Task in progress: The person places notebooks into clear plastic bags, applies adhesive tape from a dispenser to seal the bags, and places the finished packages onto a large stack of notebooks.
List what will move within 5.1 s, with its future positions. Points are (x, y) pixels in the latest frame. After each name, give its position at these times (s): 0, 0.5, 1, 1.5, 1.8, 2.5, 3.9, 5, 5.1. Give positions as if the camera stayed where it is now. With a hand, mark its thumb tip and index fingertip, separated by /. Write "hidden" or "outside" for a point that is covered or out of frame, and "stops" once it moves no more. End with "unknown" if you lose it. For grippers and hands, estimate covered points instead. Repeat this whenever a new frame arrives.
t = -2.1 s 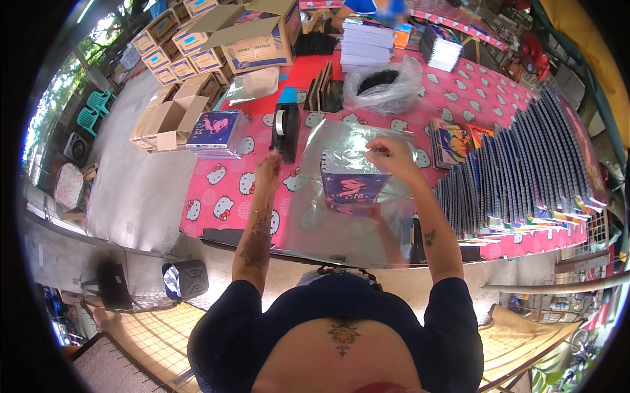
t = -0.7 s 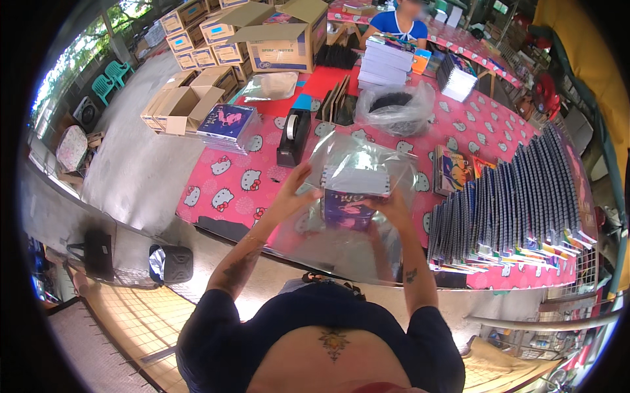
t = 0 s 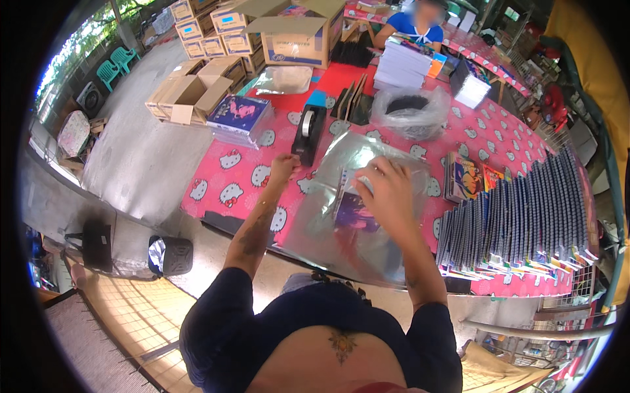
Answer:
bundle of spiral notebooks with purple cover: (360, 201) (361, 202) (366, 202) (370, 202) (365, 200) (367, 203) (370, 195) (237, 108) (237, 107)
clear plastic wrapping sheet: (364, 182) (364, 168) (377, 174) (378, 175) (367, 169) (368, 187) (372, 181) (237, 108) (237, 107)
left hand: (296, 150)/(293, 153) (352, 159)/(358, 153) (383, 174)/(386, 172) (381, 186)/(390, 166) (354, 152)/(357, 143) (363, 189)/(369, 170) (375, 164)/(370, 159) (227, 106)/(220, 118) (226, 106)/(219, 118)
right hand: (357, 184)/(361, 175) (350, 184)/(353, 165) (383, 216)/(385, 193) (392, 171)/(392, 161) (378, 158)/(382, 142) (381, 194)/(383, 183) (388, 176)/(388, 166) (401, 236)/(404, 221) (404, 242)/(407, 228)

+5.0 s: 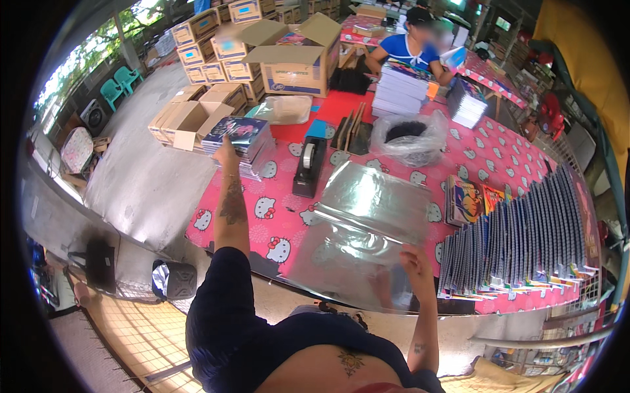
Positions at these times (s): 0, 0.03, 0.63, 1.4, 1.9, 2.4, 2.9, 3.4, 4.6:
bundle of spiral notebooks with blue and purple covers: hidden hidden (576, 220) (602, 195) (338, 220) (300, 239) (298, 233) (259, 212) (258, 216)
single notebook with cartoon cover: hidden hidden hidden (583, 252) (579, 238) (598, 194) hidden hidden hidden
left hand: (228, 133)/(222, 145) (228, 134)/(221, 145) (547, 240)/(589, 215) (571, 186)/(582, 143) (306, 199)/(315, 181) (273, 219)/(278, 219) (280, 225)/(277, 216) (249, 228)/(230, 192) (253, 228)/(244, 190)
right hand: (404, 263)/(407, 249) (407, 269)/(409, 255) (574, 274)/(585, 260) (612, 228)/(622, 220) (551, 256)/(566, 236) unknown

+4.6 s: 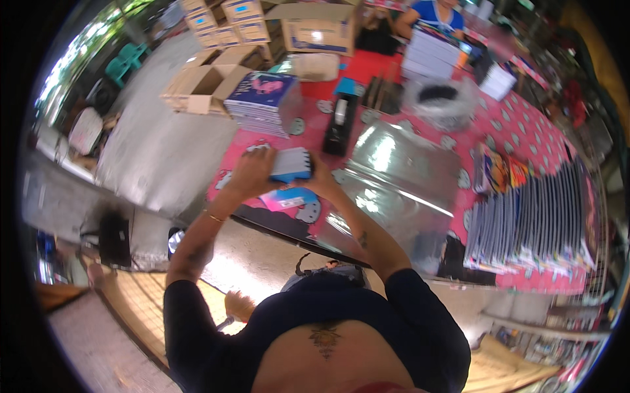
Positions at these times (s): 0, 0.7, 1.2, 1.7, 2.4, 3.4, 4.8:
bundle of spiral notebooks with blue and purple covers: (288, 175) (409, 188) stops
clear plastic wrapping sheet: (396, 192) (396, 192) (393, 197) (393, 198) (394, 197) (404, 180) (404, 178)
left hand: (284, 188)/(275, 148) (400, 180)/(379, 181) (358, 228)/(354, 218) (354, 229)/(355, 226) (354, 242)/(358, 232) (415, 146)/(409, 146) (420, 154)/(422, 147)
right hand: (291, 187)/(301, 151) (431, 193)/(427, 197) (417, 247)/(418, 244) (408, 258)/(407, 252) (403, 257)/(406, 253) (382, 218)/(394, 197) (388, 217)/(395, 197)

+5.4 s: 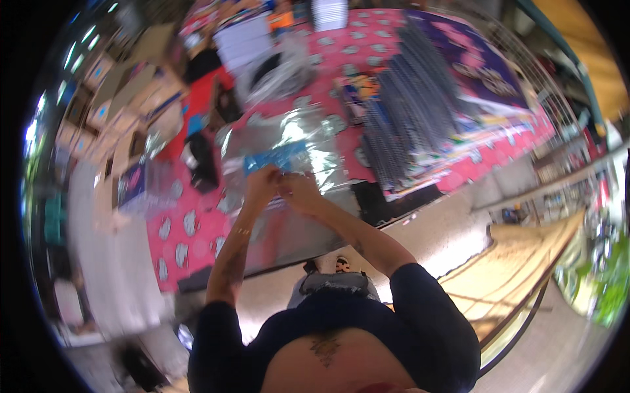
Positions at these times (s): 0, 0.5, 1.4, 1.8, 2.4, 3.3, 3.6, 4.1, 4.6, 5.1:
bundle of spiral notebooks with blue and purple covers: (279, 169) (274, 172) (277, 165) (264, 174) (266, 172) (277, 175) (260, 167) (236, 176) (236, 176) (254, 171)
clear plastic wrapping sheet: (281, 162) (287, 159) (296, 157) (281, 161) (279, 160) (277, 169) (266, 170) (228, 164) (228, 161) (250, 155)
left hand: (279, 172)/(279, 173) (271, 175)/(272, 166) (278, 179)/(277, 170) (188, 177)/(187, 174) (198, 193)/(198, 196) (297, 195)/(292, 188) (234, 184)/(233, 172) (198, 181)/(200, 179) (212, 158)/(213, 149) (256, 145)/(255, 132)
right hand: (288, 187)/(283, 170) (316, 158)/(313, 152) (286, 186)/(286, 179) (288, 196)/(288, 185) (287, 197)/(287, 183) (276, 152)/(281, 145) (284, 109)/(285, 128) (242, 172)/(238, 153) (219, 178)/(215, 152) (280, 180)/(260, 161)

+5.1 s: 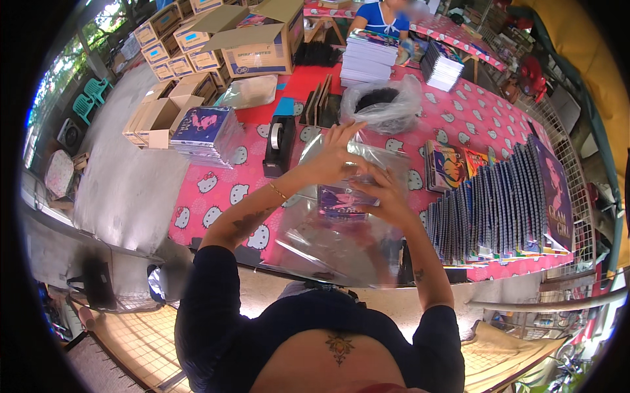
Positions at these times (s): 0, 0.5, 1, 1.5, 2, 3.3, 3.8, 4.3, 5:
bundle of spiral notebooks with blue and purple covers: (346, 192) (356, 191) (348, 196) (352, 191) (346, 190) (360, 182) (351, 201) (341, 204) (347, 204)
clear plastic wrapping sheet: (352, 177) (356, 170) (348, 184) (353, 176) (345, 176) (360, 181) (352, 183) (340, 187) (347, 183)
left hand: (358, 169)/(366, 158) (348, 163)/(352, 146) (335, 189)/(342, 171) (347, 171)/(346, 161) (269, 154)/(267, 158) (339, 203)/(329, 167) (286, 149)/(284, 143) (275, 158)/(276, 157) (318, 163)/(322, 157)
right hand: (360, 210)/(354, 185) (361, 151)/(359, 141) (363, 194)/(365, 180) (363, 176)/(364, 164) (361, 168)/(361, 162) (369, 202)/(347, 188) (397, 170)/(401, 151) (327, 182)/(332, 167) (362, 153)/(366, 135)

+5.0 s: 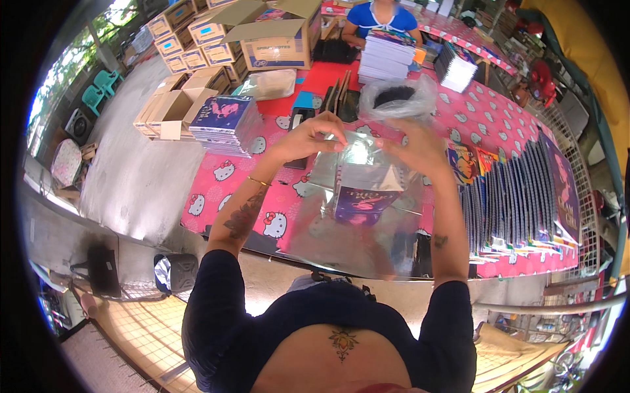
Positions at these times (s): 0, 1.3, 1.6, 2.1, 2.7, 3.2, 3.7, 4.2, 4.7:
bundle of spiral notebooks with blue and purple covers: (367, 192) (367, 192) (362, 198) (367, 194) (362, 194) (363, 191) (361, 188) (360, 192) (344, 190)
clear plastic wrapping sheet: (368, 172) (377, 171) (367, 181) (371, 172) (361, 179) (364, 177) (360, 174) (358, 178) (344, 176)
left hand: (340, 152)/(344, 147) (363, 155)/(365, 152) (374, 166)/(377, 161) (374, 179)/(384, 144) (348, 172)/(355, 156) (360, 172)/(361, 153) (295, 136)/(289, 133) (276, 163)/(272, 162) (339, 166)/(336, 168)
right hand: (382, 144)/(386, 127) (393, 196)/(408, 176) (377, 209)/(369, 185) (397, 165)/(398, 150) (379, 193)/(374, 157) (376, 178)/(382, 164) (374, 168)/(374, 159) (377, 169)/(376, 159) (358, 168)/(358, 152)

